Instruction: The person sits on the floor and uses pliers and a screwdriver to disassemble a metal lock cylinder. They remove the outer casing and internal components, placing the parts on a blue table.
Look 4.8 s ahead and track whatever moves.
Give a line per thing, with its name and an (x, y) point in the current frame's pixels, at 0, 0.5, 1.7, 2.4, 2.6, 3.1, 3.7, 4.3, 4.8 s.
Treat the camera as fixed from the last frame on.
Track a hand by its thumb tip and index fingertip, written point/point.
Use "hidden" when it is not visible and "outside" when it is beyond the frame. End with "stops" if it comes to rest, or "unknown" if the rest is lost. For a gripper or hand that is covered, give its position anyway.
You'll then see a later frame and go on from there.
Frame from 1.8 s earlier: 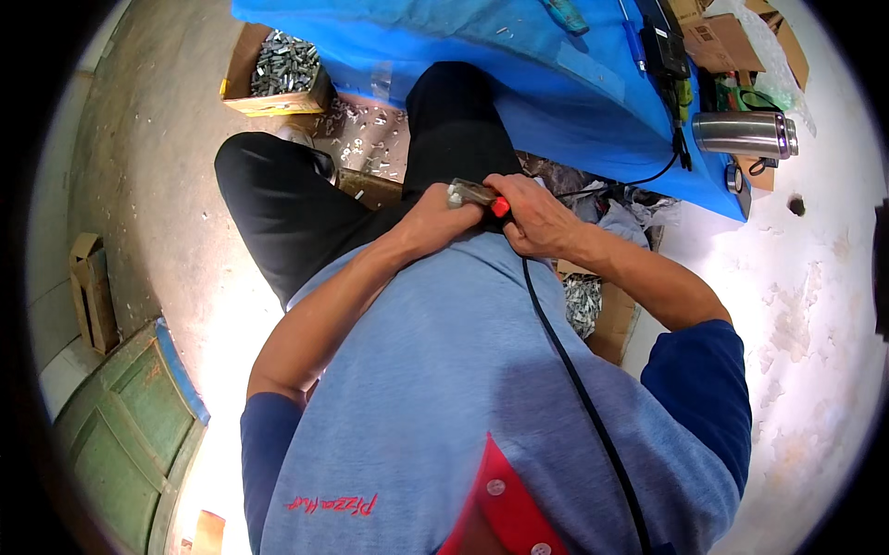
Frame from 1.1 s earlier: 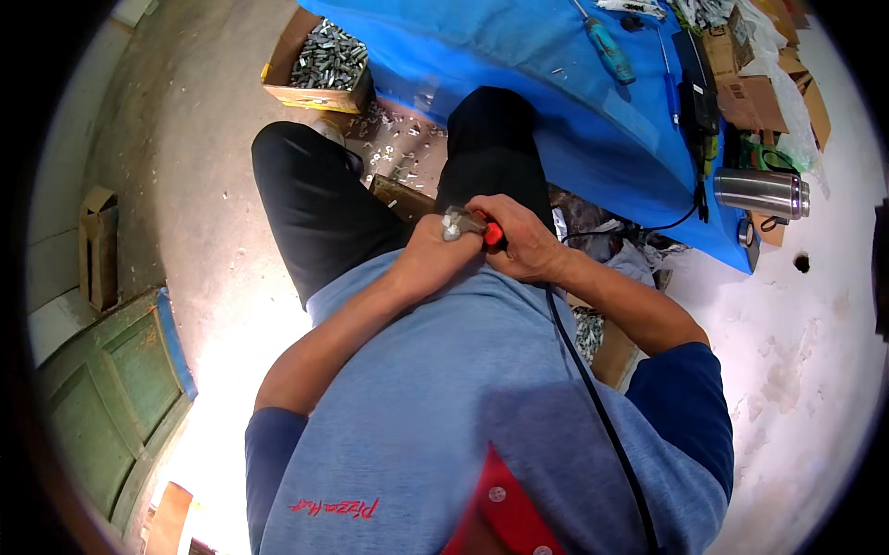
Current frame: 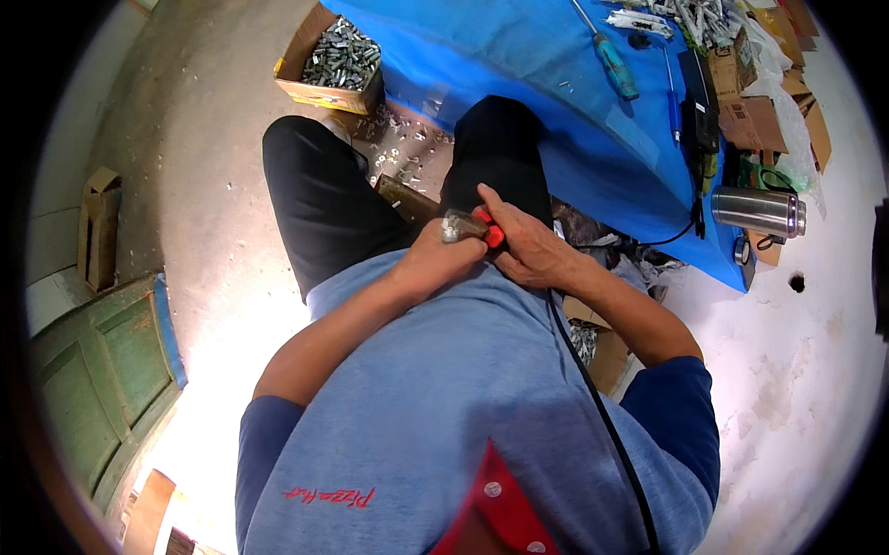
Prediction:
red and black pliers: (488, 230) (483, 229) (482, 227) (490, 229) (498, 224) (619, 83) (600, 63) stops
small metal cylinder: (450, 233) (440, 231) (436, 226) (437, 225) (437, 225) (459, 240) (458, 239) (469, 237) (478, 235)
left hand: (488, 247)/(484, 247) (480, 243)/(479, 244) (473, 239)/(474, 239) (474, 237)/(479, 238) (472, 241)/(463, 255) (489, 244)/(468, 265) (477, 240)/(462, 254) (488, 246)/(483, 238) (489, 243)/(476, 248)
right hand: (495, 250)/(486, 190) (499, 248)/(483, 188) (499, 247)/(478, 199) (507, 251)/(487, 195) (517, 247)/(496, 191) (610, 98)/(635, 82) (510, 161)/(512, 135) (462, 236)/(466, 224) (481, 222)/(474, 220)

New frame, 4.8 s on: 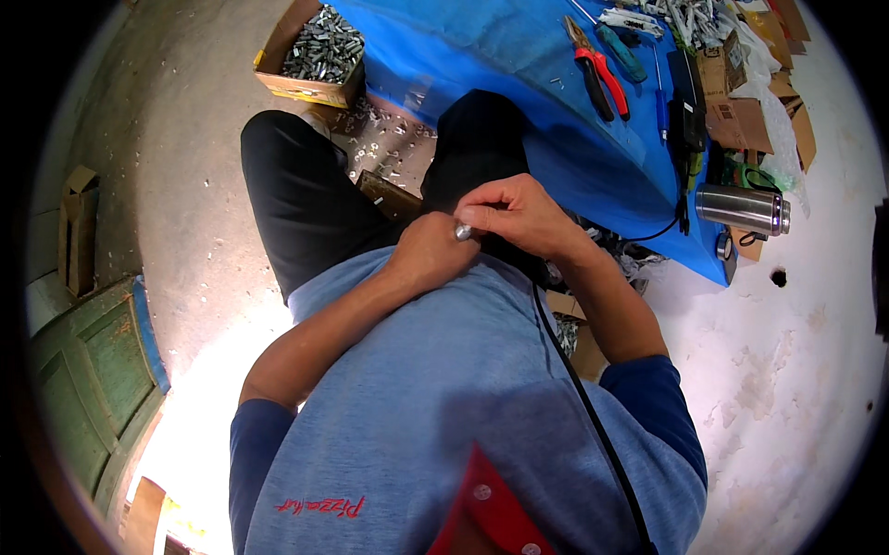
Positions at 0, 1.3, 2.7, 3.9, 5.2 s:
small metal cylinder: (463, 232) hidden (448, 211) stops
left hand: (474, 240)/(461, 245) (476, 253)/(465, 243) (440, 189)/(435, 236) stops
right hand: (468, 219)/(460, 217) (462, 235)/(466, 227) (465, 186)/(459, 208) (471, 213)/(464, 200) (472, 200)/(462, 207)

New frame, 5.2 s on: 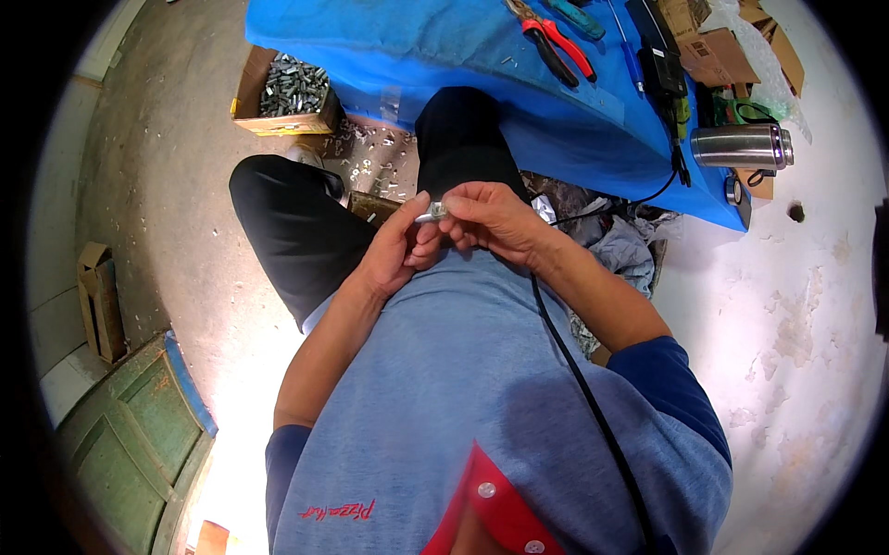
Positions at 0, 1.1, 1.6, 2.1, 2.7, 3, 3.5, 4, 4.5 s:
small metal cylinder: (428, 215) (429, 214) (424, 210) (450, 219) (473, 230) (459, 221) (430, 209) (380, 160) hidden
small cylinder end cap: (443, 210) (472, 172) hidden hidden hidden hidden hidden hidden hidden
left hand: (420, 193)/(422, 237) (418, 195)/(412, 241) (412, 193)/(410, 236) (442, 200)/(432, 245) (466, 210)/(452, 248) (452, 202)/(441, 244) (416, 190)/(419, 235) (401, 185)/(409, 226) (409, 195)/(401, 223)
right hand: (452, 199)/(445, 208) (475, 161)/(466, 170) (438, 129)/(429, 122) (389, 192)/(383, 204) (391, 213)/(376, 211) (398, 151)/(387, 153) (444, 184)/(429, 187) (385, 152)/(386, 157) (337, 157)/(337, 161)

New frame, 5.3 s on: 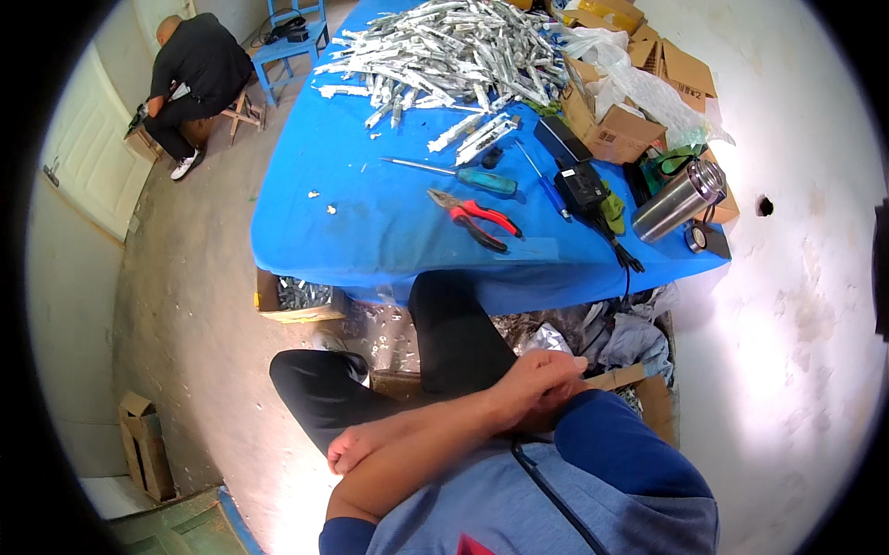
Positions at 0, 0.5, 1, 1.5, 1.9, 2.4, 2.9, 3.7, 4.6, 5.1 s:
left hand: (580, 362)/(558, 393) (595, 385)/(586, 409) (590, 377)/(575, 407) (587, 375)/(575, 404) (587, 375)/(576, 403) (585, 375)/(571, 405) (584, 376)/(568, 406) (544, 346)/(531, 375) (372, 208)/(369, 232) (396, 237)/(392, 262)
right hand: (383, 475)/(378, 486) (368, 488)/(367, 490) (370, 490)/(371, 489) (370, 488)/(374, 484) (373, 486)/(379, 480) (375, 485)/(384, 478) (375, 485)/(389, 476) (380, 388)/(400, 388) (510, 167)/(517, 171) (625, 165)/(627, 169)

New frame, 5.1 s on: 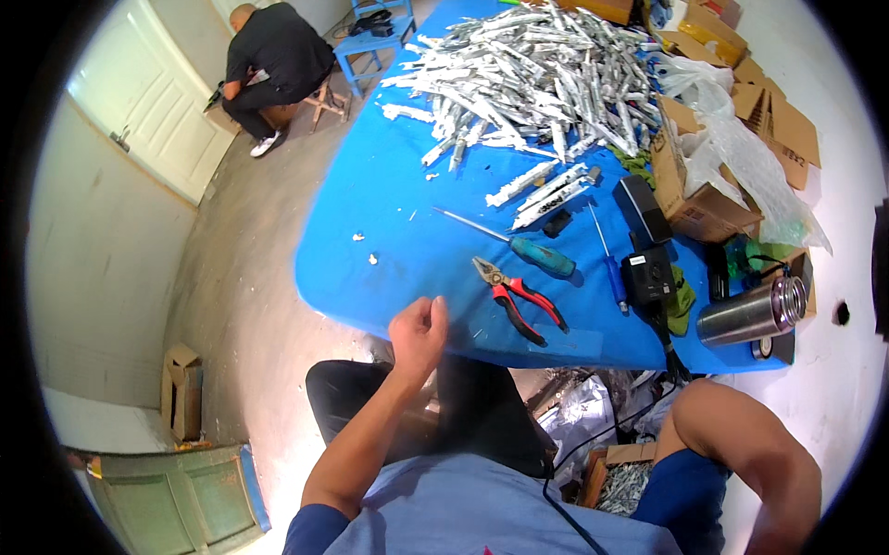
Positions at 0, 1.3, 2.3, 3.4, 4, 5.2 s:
long white and metal lock casing: (553, 203) (553, 203) (549, 204) (429, 370) (428, 410) (432, 415)
left hand: (439, 300)/(431, 322) (450, 290)/(442, 311) (443, 292)/(431, 319) (399, 366)/(423, 392) (418, 407)/(430, 440) (425, 414)/(433, 446)
right hand: (686, 330)/(687, 334) (619, 241)/(616, 228) (562, 177)/(590, 180) (420, 333)/(439, 335) (425, 368)/(447, 372) (438, 384)/(445, 381)

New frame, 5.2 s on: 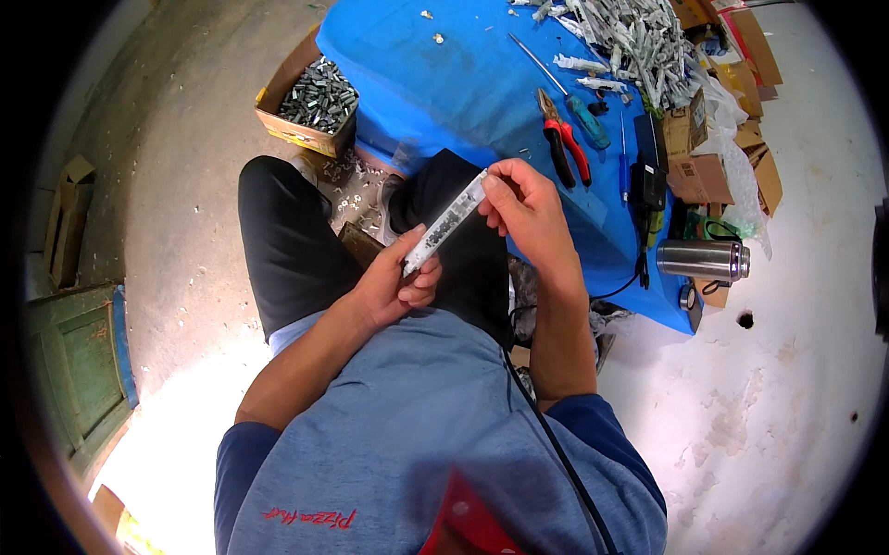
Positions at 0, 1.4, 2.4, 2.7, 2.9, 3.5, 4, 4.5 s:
right hand: (488, 180)/(484, 184) (498, 188)/(481, 176) (480, 191)/(465, 180) (481, 190)/(465, 180) (480, 191)/(465, 179) (482, 189)/(463, 173) (473, 192)/(457, 180) (471, 193)/(455, 181)

